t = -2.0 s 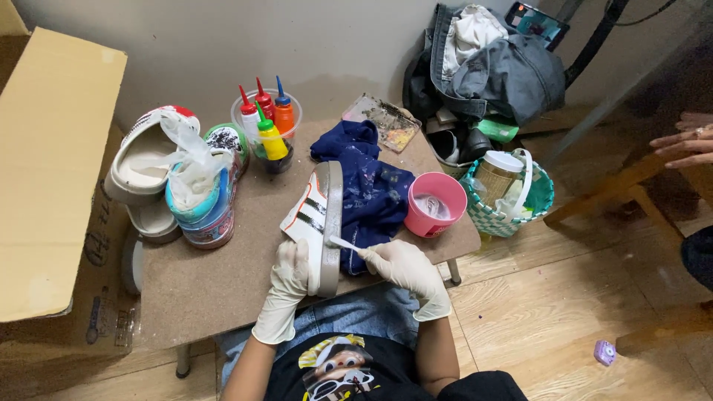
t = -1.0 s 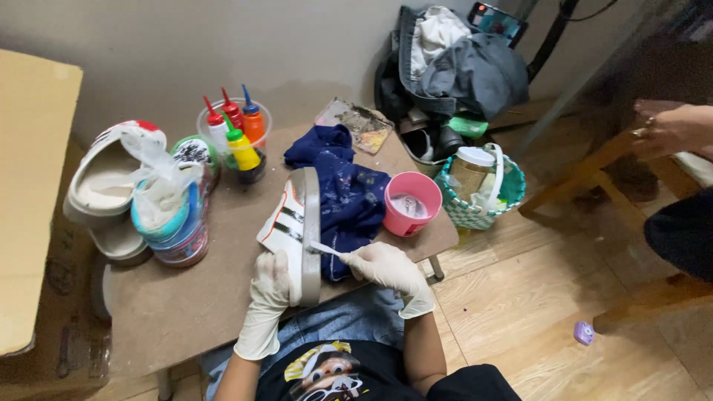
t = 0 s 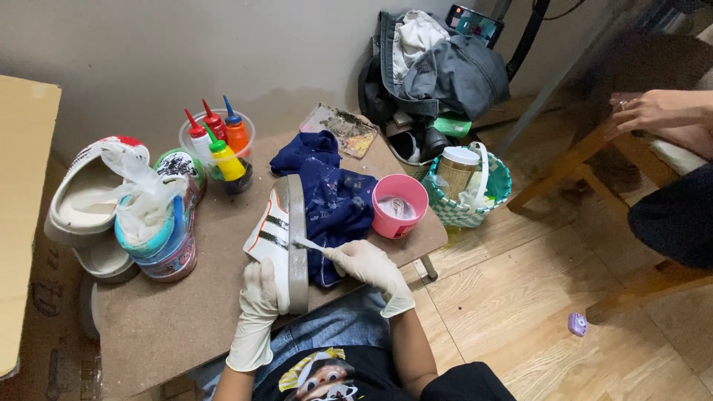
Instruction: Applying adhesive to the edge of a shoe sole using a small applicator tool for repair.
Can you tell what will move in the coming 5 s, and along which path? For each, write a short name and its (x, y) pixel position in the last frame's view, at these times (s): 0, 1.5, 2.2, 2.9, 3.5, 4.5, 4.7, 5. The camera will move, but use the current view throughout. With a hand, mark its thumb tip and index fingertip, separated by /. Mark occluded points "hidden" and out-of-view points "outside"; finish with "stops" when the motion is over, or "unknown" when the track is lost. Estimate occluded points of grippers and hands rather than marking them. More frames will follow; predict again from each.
white toothbrush applicator: (315, 246) (318, 257) (312, 260) (317, 261) (315, 269) (308, 252) (310, 254) (313, 249)
right hand: (324, 248)/(343, 279) (322, 258)/(336, 280) (326, 263)/(334, 287) (324, 262)/(339, 287) (322, 271)/(334, 292) (318, 256)/(326, 278) (320, 256)/(332, 280) (321, 252)/(333, 275)

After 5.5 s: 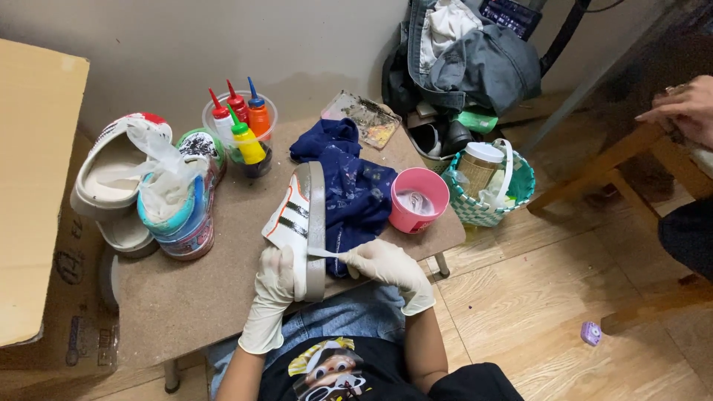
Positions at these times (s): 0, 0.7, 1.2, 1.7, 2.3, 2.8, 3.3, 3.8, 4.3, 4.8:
white toothbrush applicator: (328, 254) (326, 247) (327, 242) (328, 241) (327, 243) (327, 243) (338, 231) (339, 249) (335, 245) (334, 239)
right hand: (337, 255)/(350, 277) (334, 250)/(342, 272) (336, 245)/(348, 271) (336, 243)/(350, 271) (334, 245)/(348, 272) (336, 246)/(348, 272) (346, 237)/(357, 260) (349, 251)/(356, 270) (345, 251)/(346, 256) (341, 244)/(346, 264)

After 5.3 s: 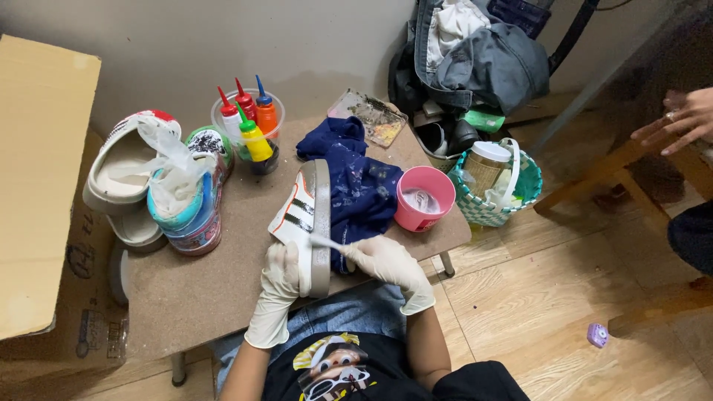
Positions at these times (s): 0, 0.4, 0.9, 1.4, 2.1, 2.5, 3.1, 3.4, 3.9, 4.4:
white toothbrush applicator: (331, 244) (334, 239) (332, 245) (337, 235) (330, 238) (343, 222) (333, 243) (332, 239) (333, 230) (327, 240)
right hand: (340, 248)/(347, 272) (342, 241)/(349, 266) (344, 247)/(348, 265) (348, 235)/(355, 258) (340, 239)/(354, 269) (352, 224)/(357, 247) (342, 245)/(347, 264) (342, 242)/(346, 262) (345, 234)/(347, 240) (334, 242)/(336, 257)

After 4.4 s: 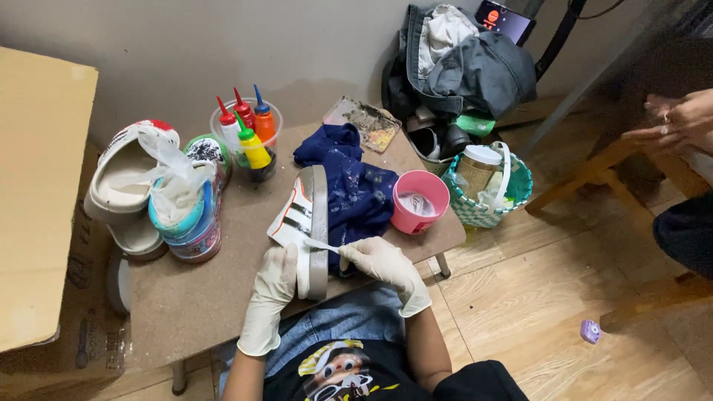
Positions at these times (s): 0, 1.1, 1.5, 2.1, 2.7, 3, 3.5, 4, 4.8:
white toothbrush applicator: (326, 246) (328, 237) (329, 244) (328, 252) (326, 251) (327, 245) (325, 246) (332, 226) (335, 234)
left hand: (293, 249)/(290, 256) (293, 251)/(295, 265) (291, 253)/(288, 269) (299, 252)/(294, 267) (288, 255)/(286, 264) (295, 250)/(297, 255) (309, 251)/(307, 249) (300, 266)/(296, 251) (312, 260)/(302, 233)
right hand: (334, 248)/(335, 263) (337, 241)/(339, 257) (342, 248)/(341, 260) (339, 251)/(350, 273) (337, 249)/(357, 274) (341, 249)/(349, 272) (339, 247)/(337, 262) (347, 235)/(340, 240) (346, 240)/(348, 234)

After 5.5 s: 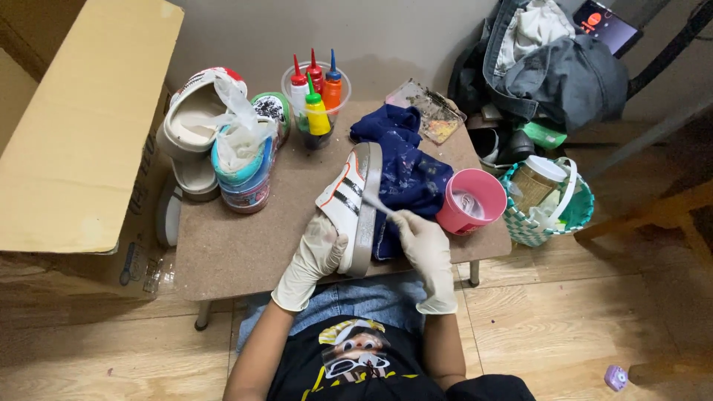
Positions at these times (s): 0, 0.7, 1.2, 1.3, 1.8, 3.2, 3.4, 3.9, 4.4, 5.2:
white toothbrush applicator: (381, 207) (375, 223) (382, 214) (375, 235) (383, 215) (381, 218) (374, 232) (376, 226) (372, 231) (474, 196)
right hand: (390, 218)/(392, 212) (387, 229)/(382, 230) (391, 227)/(390, 224) (386, 240)/(383, 238) (397, 223)/(396, 219) (391, 223)/(391, 220) (387, 235)/(384, 233) (390, 233)/(387, 231) (386, 236)/(383, 235) (501, 204)/(503, 210)

